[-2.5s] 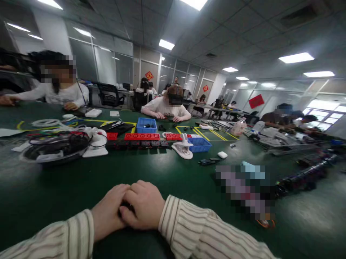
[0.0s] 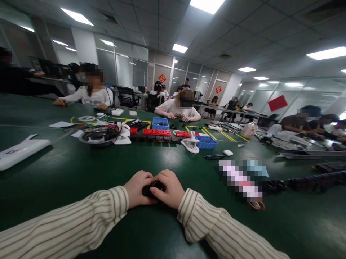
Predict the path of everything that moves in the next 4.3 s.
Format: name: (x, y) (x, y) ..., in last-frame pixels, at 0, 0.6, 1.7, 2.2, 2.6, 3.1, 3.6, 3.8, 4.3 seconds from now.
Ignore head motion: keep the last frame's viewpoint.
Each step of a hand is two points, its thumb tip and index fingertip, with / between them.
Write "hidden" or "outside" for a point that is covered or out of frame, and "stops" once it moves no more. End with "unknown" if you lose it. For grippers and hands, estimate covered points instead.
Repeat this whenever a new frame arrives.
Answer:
small black round device: (154, 189) (153, 190) (150, 200) (153, 196) (148, 199) (153, 197) (147, 198) (150, 201) (149, 200)
left hand: (155, 202)/(156, 187) (156, 202)/(156, 187) (150, 207)/(159, 195) (154, 219)/(159, 186) (150, 208)/(157, 198) (153, 218)/(162, 185) (152, 209)/(162, 193) (154, 213)/(163, 187) (150, 208)/(159, 198)
right hand: (151, 189)/(153, 185) (147, 193)/(150, 183) (149, 204)/(147, 197) (145, 203)/(150, 188) (151, 206)/(148, 203) (148, 201)/(151, 188) (155, 212)/(149, 215) (151, 208)/(146, 202) (150, 207)/(147, 203)

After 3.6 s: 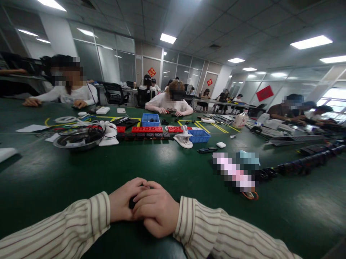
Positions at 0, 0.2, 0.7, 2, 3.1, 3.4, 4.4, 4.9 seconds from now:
small black round device: (135, 204) (138, 208) (139, 206) (142, 203) (143, 202) (136, 205) (135, 206) (143, 201)
left hand: (143, 214)/(153, 195) (145, 219)/(154, 189) (140, 213)/(150, 201) (146, 224)/(153, 190) (146, 219)/(150, 197) (139, 214)/(153, 199) (141, 215)/(154, 188) (145, 215)/(151, 195)
right hand: (144, 219)/(137, 224) (138, 217)/(133, 211) (139, 213)/(136, 210) (131, 215)/(137, 196) (130, 213)/(142, 198) (140, 220)/(135, 216) (141, 219)/(135, 218) (131, 210)/(142, 193)

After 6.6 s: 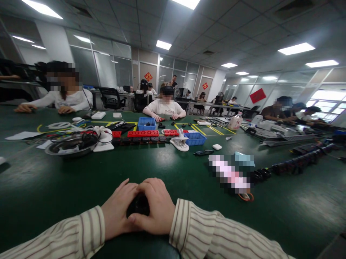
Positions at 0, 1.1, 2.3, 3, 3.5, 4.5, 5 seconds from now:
small black round device: (138, 206) (137, 208) (136, 213) (135, 211) (140, 205) (138, 207) (136, 217)
left hand: (143, 222)/(145, 195) (136, 218)/(143, 205) (136, 219)/(147, 201) (135, 217)/(142, 209) (141, 230)/(148, 193) (141, 223)/(147, 200) (138, 225)/(150, 197)
right hand: (127, 217)/(135, 192) (132, 215)/(135, 205) (135, 222)/(128, 218) (137, 216)/(134, 213) (125, 212)/(139, 197) (124, 218)/(137, 201) (131, 229)/(127, 220)

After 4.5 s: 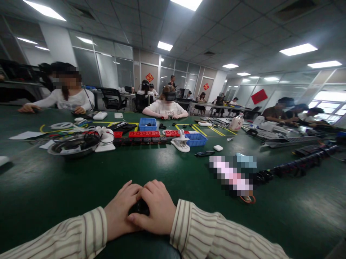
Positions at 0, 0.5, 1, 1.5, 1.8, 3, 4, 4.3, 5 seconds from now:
small black round device: (139, 208) (137, 218) (138, 212) (139, 213) (138, 212) (135, 217) (132, 218) (140, 210) (136, 215)
left hand: (142, 224)/(148, 201) (138, 226)/(151, 197) (139, 224)/(149, 207) (142, 239)/(151, 194) (141, 232)/(148, 207) (136, 229)/(146, 214) (135, 232)/(152, 207) (143, 236)/(148, 197) (141, 233)/(150, 194)
right hand: (125, 218)/(138, 201) (132, 230)/(128, 220) (130, 220)/(134, 210) (127, 223)/(132, 204) (126, 224)/(135, 209) (133, 226)/(131, 221) (133, 229)/(128, 225) (125, 219)/(140, 201) (126, 233)/(125, 209)

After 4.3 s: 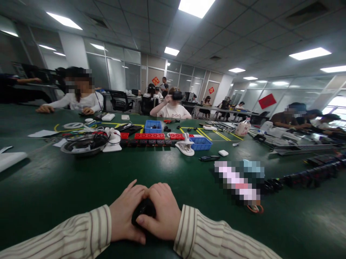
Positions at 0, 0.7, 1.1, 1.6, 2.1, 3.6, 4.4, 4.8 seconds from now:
left hand: (147, 239)/(152, 199) (144, 235)/(154, 197) (145, 232)/(150, 207) (144, 232)/(155, 199) (145, 227)/(148, 208) (147, 236)/(151, 197) (146, 232)/(154, 194) (142, 226)/(151, 211)
right hand: (131, 219)/(144, 203) (131, 233)/(130, 210) (130, 224)/(142, 207) (133, 231)/(132, 215) (129, 224)/(143, 206) (136, 221)/(145, 201) (131, 226)/(140, 202) (137, 218)/(140, 211)

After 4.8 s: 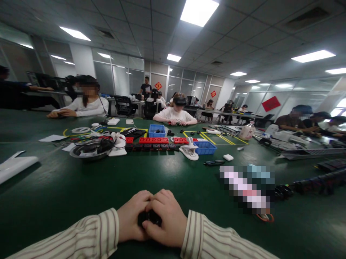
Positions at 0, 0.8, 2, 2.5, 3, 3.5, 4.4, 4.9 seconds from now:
small black round device: (149, 218) (147, 224) (149, 225) (147, 225) (149, 221) (142, 222) (143, 226) (148, 223)
left hand: (148, 233)/(157, 217) (147, 236)/(155, 222) (149, 245)/(162, 205) (144, 235)/(155, 219) (151, 250)/(160, 200) (146, 238)/(157, 221) (144, 245)/(157, 221) (146, 246)/(157, 218)
right hand: (144, 224)/(147, 216) (146, 231)/(144, 223) (141, 240)/(140, 215) (143, 233)/(143, 225) (152, 219)/(151, 208) (146, 236)/(142, 232) (148, 244)/(140, 235) (132, 241)/(147, 219)

